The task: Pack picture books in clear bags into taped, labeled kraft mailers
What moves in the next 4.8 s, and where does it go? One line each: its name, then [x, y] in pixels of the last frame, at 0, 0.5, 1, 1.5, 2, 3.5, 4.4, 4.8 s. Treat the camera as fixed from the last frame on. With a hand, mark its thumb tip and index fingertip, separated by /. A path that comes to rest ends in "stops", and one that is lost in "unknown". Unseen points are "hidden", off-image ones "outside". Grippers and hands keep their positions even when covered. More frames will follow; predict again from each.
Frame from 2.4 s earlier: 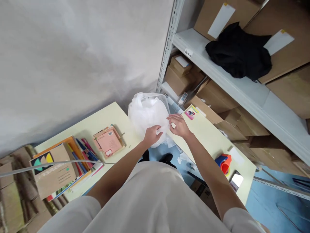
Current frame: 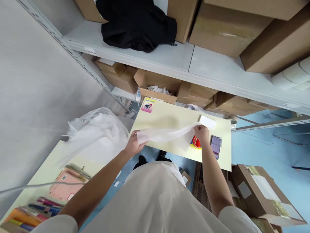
white foam wrapping sheet: [167, 135] [164, 133] [163, 133] [158, 131] [158, 131] [158, 131] [164, 128] [164, 130]
small yellow and pink picture book: [148, 105] [148, 105] [148, 105] [148, 105] [149, 107] [172, 137] stops
left hand: [148, 141]/[148, 137] [142, 125]/[137, 122] [152, 139]/[153, 131] [146, 119]/[142, 114] [144, 110]/[145, 108] [168, 144]/[169, 139] [166, 128]/[167, 133] [169, 135]/[169, 132]
right hand: [196, 128]/[195, 131] [185, 135]/[188, 128] [173, 151]/[172, 141] [159, 126]/[159, 122] [149, 110]/[149, 109] [175, 140]/[177, 141] [170, 136]/[170, 134] [175, 140]/[176, 137]

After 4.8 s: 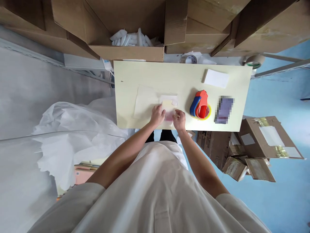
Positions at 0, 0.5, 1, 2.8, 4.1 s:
white foam wrapping sheet: [156, 107] [163, 110] [158, 109] [122, 77] [98, 139]
small yellow and pink picture book: [169, 110] [175, 115] [161, 111] [131, 83] hidden
left hand: [165, 111]/[164, 106] [171, 115]/[172, 113] [155, 112]/[154, 110] unknown
right hand: [172, 115]/[174, 111] [175, 116]/[178, 113] [164, 116]/[168, 109] [135, 92]/[139, 84] [119, 187]/[115, 182]

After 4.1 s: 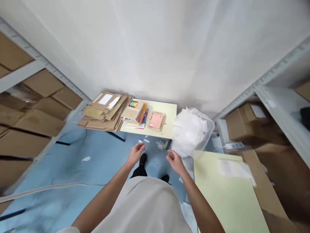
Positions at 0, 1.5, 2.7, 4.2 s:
small kraft cardboard box with white label: [104, 106] [89, 96] [77, 105] [123, 147]
left hand: [147, 146]/[145, 145] [97, 115]/[98, 117] unknown
right hand: [168, 158]/[167, 153] [107, 107]/[110, 108] [101, 105]/[101, 106] [167, 172]/[182, 173]

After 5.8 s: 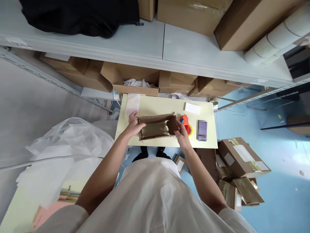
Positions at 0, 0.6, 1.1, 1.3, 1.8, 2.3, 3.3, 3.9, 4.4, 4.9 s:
orange and blue tape dispenser: [186, 125] [186, 125] [186, 125] [186, 125] [186, 125] [186, 125] [186, 125] [185, 123] [171, 125] [173, 125]
left hand: [145, 124]/[137, 115] [147, 139]/[144, 126] [141, 131]/[138, 122] [141, 132]/[141, 124] [143, 126]/[145, 119] [144, 127]/[146, 122] [146, 130]/[148, 121] [152, 132]/[152, 123] [154, 135]/[155, 127] [160, 122]/[162, 124]
right hand: [175, 131]/[176, 121] [173, 140]/[170, 129] [172, 135]/[173, 129] [172, 135]/[174, 128] [172, 131]/[173, 127] [172, 130]/[171, 128] [168, 129]/[167, 122] [187, 128]/[186, 128] [175, 120]/[181, 127] [177, 120]/[183, 127]

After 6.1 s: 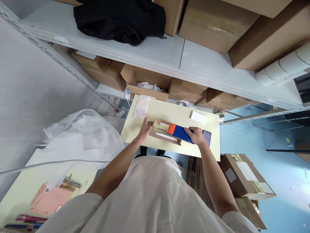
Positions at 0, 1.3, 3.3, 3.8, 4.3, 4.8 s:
orange and blue tape dispenser: [180, 133] [189, 134] [193, 137] stops
left hand: [159, 132]/[154, 118] [178, 144]/[180, 124] unknown
right hand: [185, 128]/[192, 136] [191, 129]/[195, 136] [182, 131]/[181, 130] [175, 135]/[181, 130] unknown

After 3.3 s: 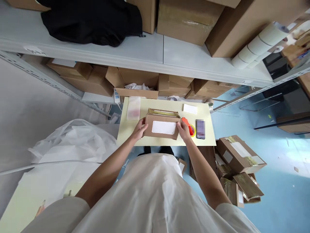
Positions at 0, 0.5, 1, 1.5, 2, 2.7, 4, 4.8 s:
white foam wrapping sheet: [134, 107] [134, 107] [134, 107] [134, 107] [134, 107] [134, 107] [132, 106] [128, 104]
right hand: [176, 123]/[175, 122] [170, 128]/[175, 122] unknown

